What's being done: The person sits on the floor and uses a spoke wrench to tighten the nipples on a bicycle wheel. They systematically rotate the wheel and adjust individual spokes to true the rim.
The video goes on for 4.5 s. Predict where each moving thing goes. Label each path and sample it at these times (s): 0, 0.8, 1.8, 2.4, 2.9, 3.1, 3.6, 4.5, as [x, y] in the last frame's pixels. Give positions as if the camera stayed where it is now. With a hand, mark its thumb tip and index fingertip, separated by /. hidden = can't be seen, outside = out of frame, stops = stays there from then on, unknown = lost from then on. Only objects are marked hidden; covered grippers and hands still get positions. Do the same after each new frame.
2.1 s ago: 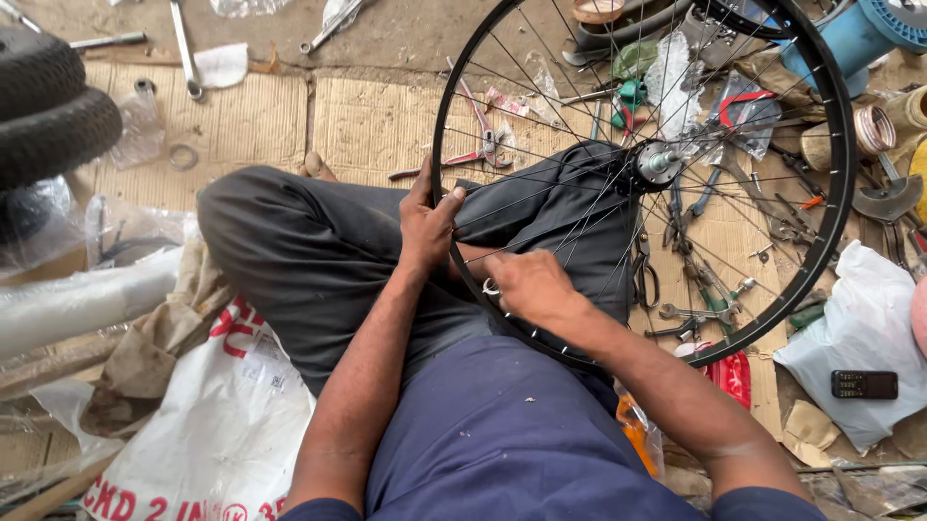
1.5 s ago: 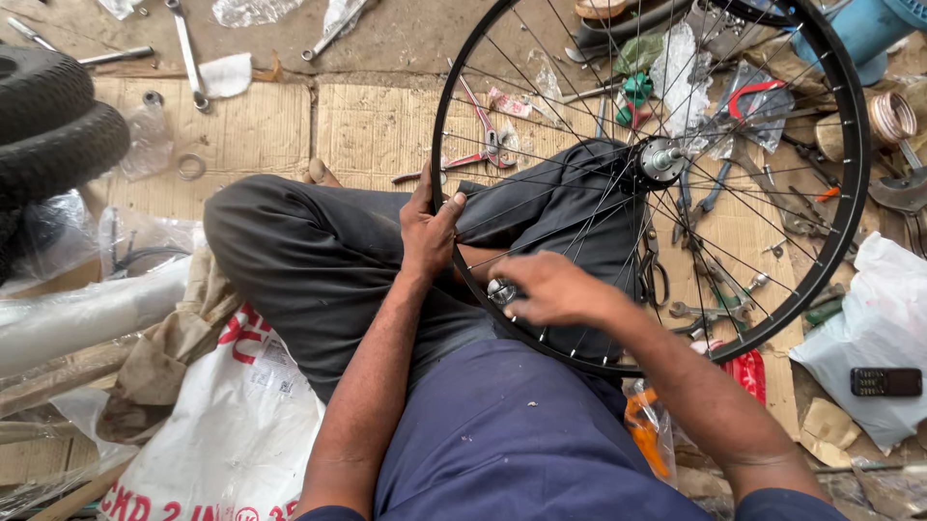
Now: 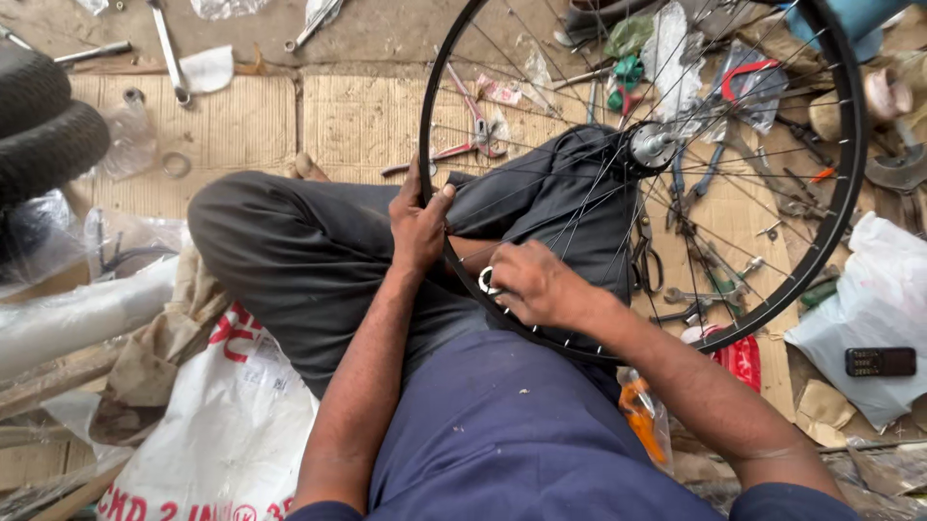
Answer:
round silver spoke wrench: [491, 281] [494, 280] [492, 281] [491, 276] [492, 281] [492, 278] [505, 266] [515, 273]
right hand: [502, 299]/[497, 284] [509, 268]/[487, 253] [505, 294]/[489, 270] [499, 272]/[494, 265] [504, 288]/[487, 265] [498, 296]/[496, 284] [501, 282]/[509, 266] [519, 272]/[518, 266]

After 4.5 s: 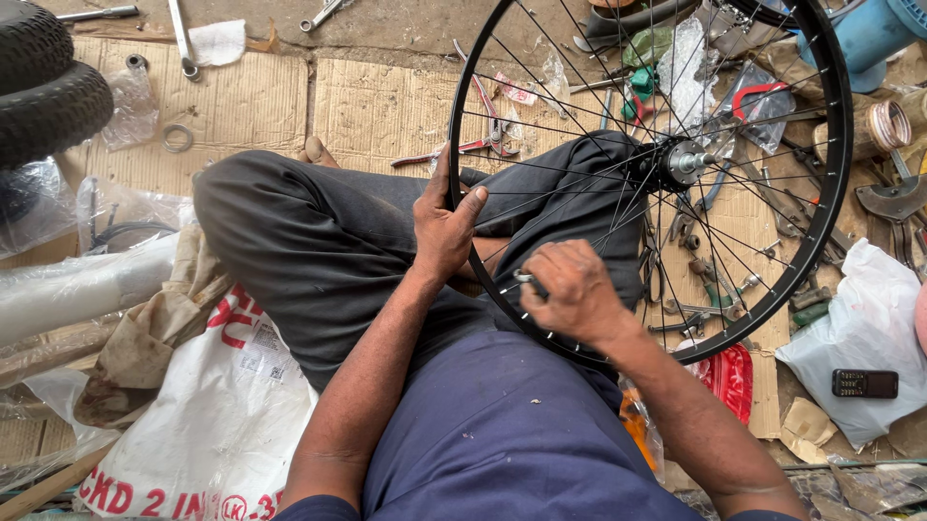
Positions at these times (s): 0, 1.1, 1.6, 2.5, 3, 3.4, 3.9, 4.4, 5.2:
round silver spoke wrench: [527, 279] [519, 260] [498, 283] [500, 285] [492, 282] [492, 283] [499, 283] [498, 281] [511, 262]
left hand: [485, 191]/[449, 140] [476, 193]/[443, 143] [465, 184]/[443, 143] stops
right hand: [531, 279]/[531, 273] [522, 279]/[526, 270] [507, 299]/[503, 289] [510, 277]/[488, 264] [506, 279]/[499, 271] [508, 280]/[500, 270] [509, 299]/[496, 274] [505, 303]/[510, 289] [510, 280]/[517, 259]

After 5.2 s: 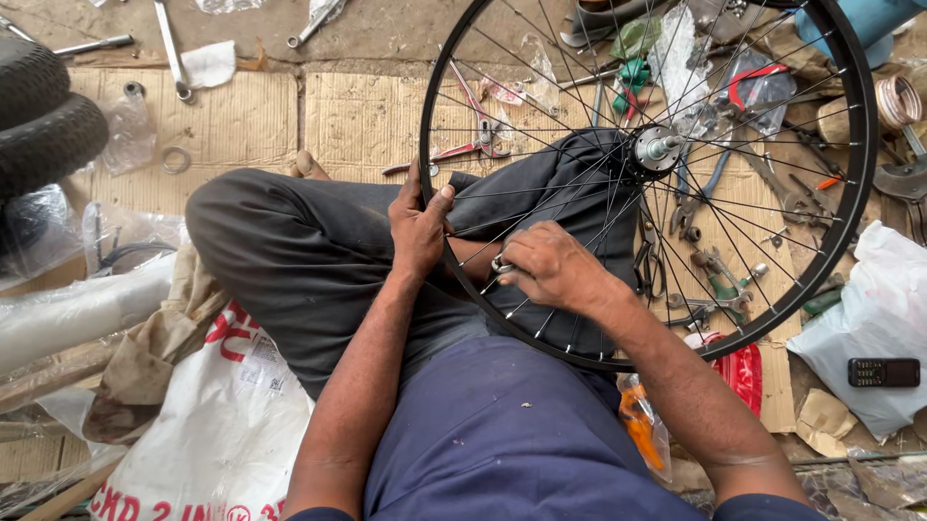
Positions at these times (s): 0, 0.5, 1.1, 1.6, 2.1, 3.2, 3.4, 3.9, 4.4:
round silver spoke wrench: [503, 265] [500, 271] [496, 280] [495, 280] [495, 274] [497, 289] stops
right hand: [503, 283]/[509, 262] [497, 289]/[508, 269] [492, 291]/[501, 277] [495, 286]/[501, 279] [505, 273]/[501, 271] [510, 304]/[479, 279] [505, 299]/[501, 289] [480, 284]/[481, 275] [510, 301]/[507, 291]

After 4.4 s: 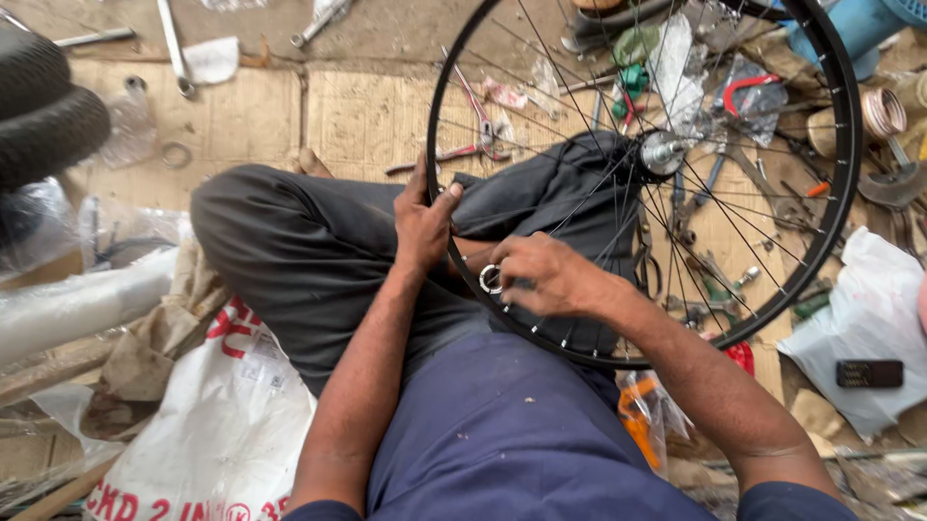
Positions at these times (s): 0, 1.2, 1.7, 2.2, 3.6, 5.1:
right hand: [509, 295]/[507, 285] [504, 268]/[488, 261] [511, 285]/[488, 270] [503, 273]/[495, 269] [506, 311]/[486, 272] [501, 284]/[483, 268]

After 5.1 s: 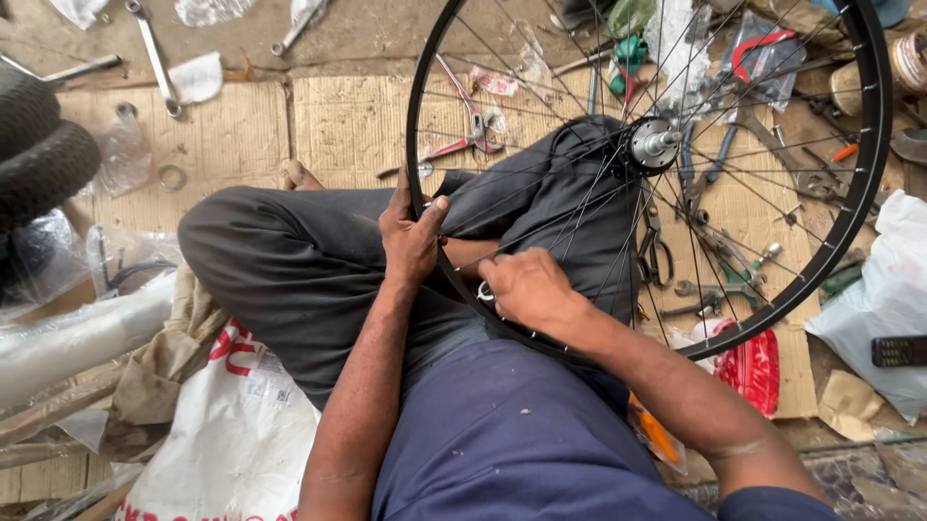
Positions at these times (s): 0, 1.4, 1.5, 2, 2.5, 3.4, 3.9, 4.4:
black spoked bicycle wheel: [652, 143] [643, 144] [643, 142] [644, 143] [643, 141] [640, 139] [640, 134] [636, 132]
round silver spoke wrench: [488, 291] [504, 275] [503, 274] [490, 285] stops
right hand: [499, 287]/[480, 272] [517, 282]/[511, 269] [513, 285]/[508, 268] [490, 292]/[500, 278] [496, 281]/[499, 278] [487, 301]/[478, 271] [504, 290]/[486, 275] [505, 290]/[485, 269]

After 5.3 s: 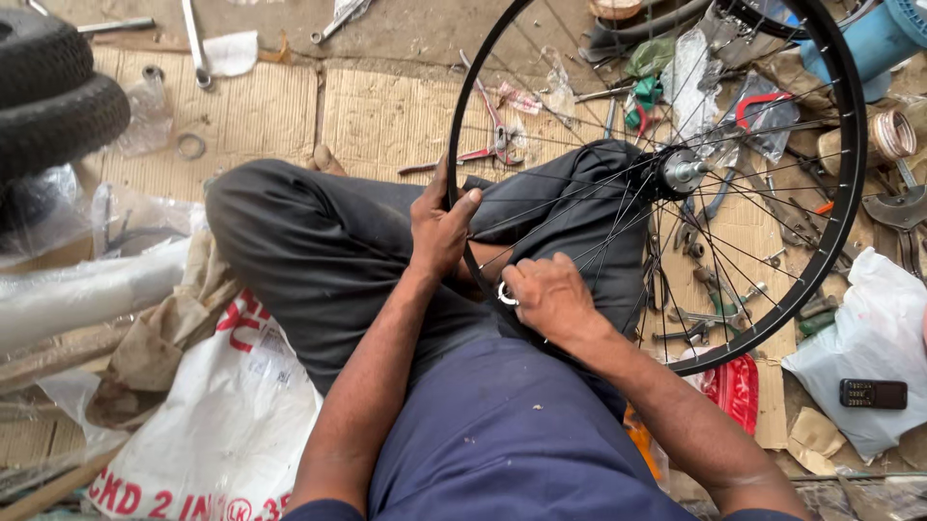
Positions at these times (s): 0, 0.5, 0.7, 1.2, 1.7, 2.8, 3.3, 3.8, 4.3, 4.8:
round silver spoke wrench: [510, 292] [511, 290] [507, 299] [511, 294] [510, 295] [511, 290] [493, 274] [501, 285] [499, 290] [492, 291]
right hand: [521, 289]/[517, 284] [521, 292]/[511, 271] [518, 305]/[505, 284] [513, 304]/[518, 290] [523, 285]/[515, 280] [523, 309]/[523, 299] [500, 280]/[493, 267] [511, 302]/[496, 277] [506, 290]/[498, 269] [509, 296]/[503, 284]

